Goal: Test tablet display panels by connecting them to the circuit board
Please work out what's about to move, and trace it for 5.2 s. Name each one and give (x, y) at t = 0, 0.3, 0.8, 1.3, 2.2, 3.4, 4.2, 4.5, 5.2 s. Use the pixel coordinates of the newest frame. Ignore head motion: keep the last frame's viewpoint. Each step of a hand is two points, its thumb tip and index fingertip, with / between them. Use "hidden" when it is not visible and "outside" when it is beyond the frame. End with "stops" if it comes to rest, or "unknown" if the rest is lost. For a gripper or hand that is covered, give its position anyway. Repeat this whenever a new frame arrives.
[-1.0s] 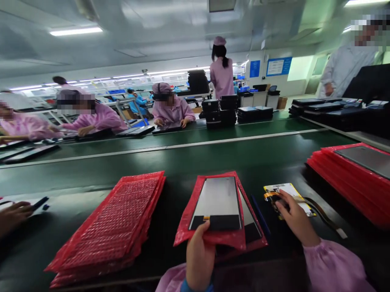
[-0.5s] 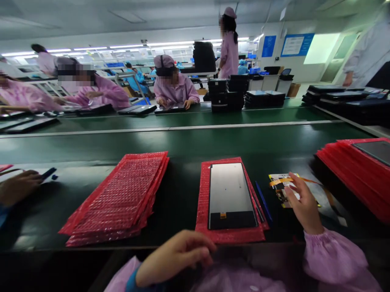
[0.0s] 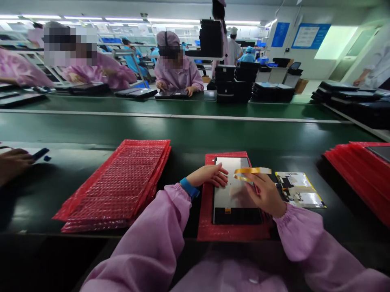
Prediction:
orange flex ribbon cable: (256, 170) (239, 186) (244, 186) (249, 181) (253, 166) (252, 167) (246, 178) stops
left hand: (226, 161)/(228, 174) (231, 172)/(231, 179) (230, 209)/(219, 206) (225, 205)/(219, 204) (243, 195)/(239, 197) (222, 223)/(229, 212) (222, 223)/(229, 220) stops
right hand: (248, 186)/(242, 175) (240, 194)/(234, 187) (243, 191)/(237, 185) (241, 208)/(229, 214) (241, 190)/(245, 192) (239, 192)/(244, 195) (228, 205)/(232, 207) stops

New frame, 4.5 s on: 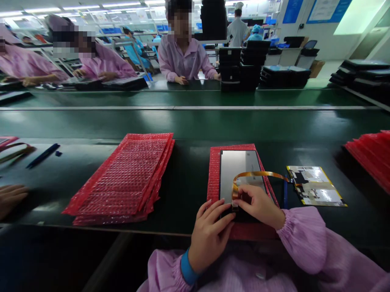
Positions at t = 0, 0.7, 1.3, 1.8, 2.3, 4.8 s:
left hand: (230, 220)/(237, 217) (231, 220)/(238, 217) (231, 221)/(241, 209) (228, 221)/(239, 207) (225, 223)/(218, 195) unknown
right hand: (235, 201)/(239, 202) (235, 203)/(241, 205) (234, 202)/(239, 205) (236, 201)/(238, 203) (246, 212)/(247, 196) (308, 176)/(299, 168)

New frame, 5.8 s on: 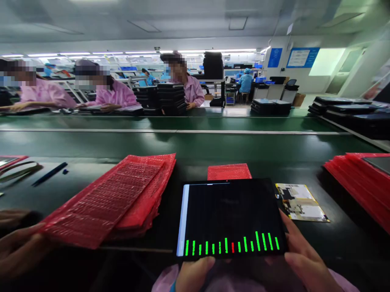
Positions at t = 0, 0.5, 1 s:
left hand: (215, 255)/(224, 256) (214, 257)/(226, 250) (215, 265)/(220, 250)
right hand: (286, 249)/(274, 213) (289, 256)/(281, 218) (290, 255)/(280, 219)

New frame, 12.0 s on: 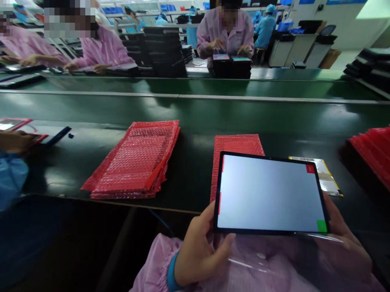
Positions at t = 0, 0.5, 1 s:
tablet display panel: (270, 193) (267, 196) (258, 193)
clear protective film: (283, 260) (283, 267) (270, 262)
left hand: (232, 235)/(231, 199) (223, 226)/(218, 195) (223, 220)/(215, 194)
right hand: (324, 234)/(319, 198) (334, 240)/(325, 200) (327, 244)/(322, 200)

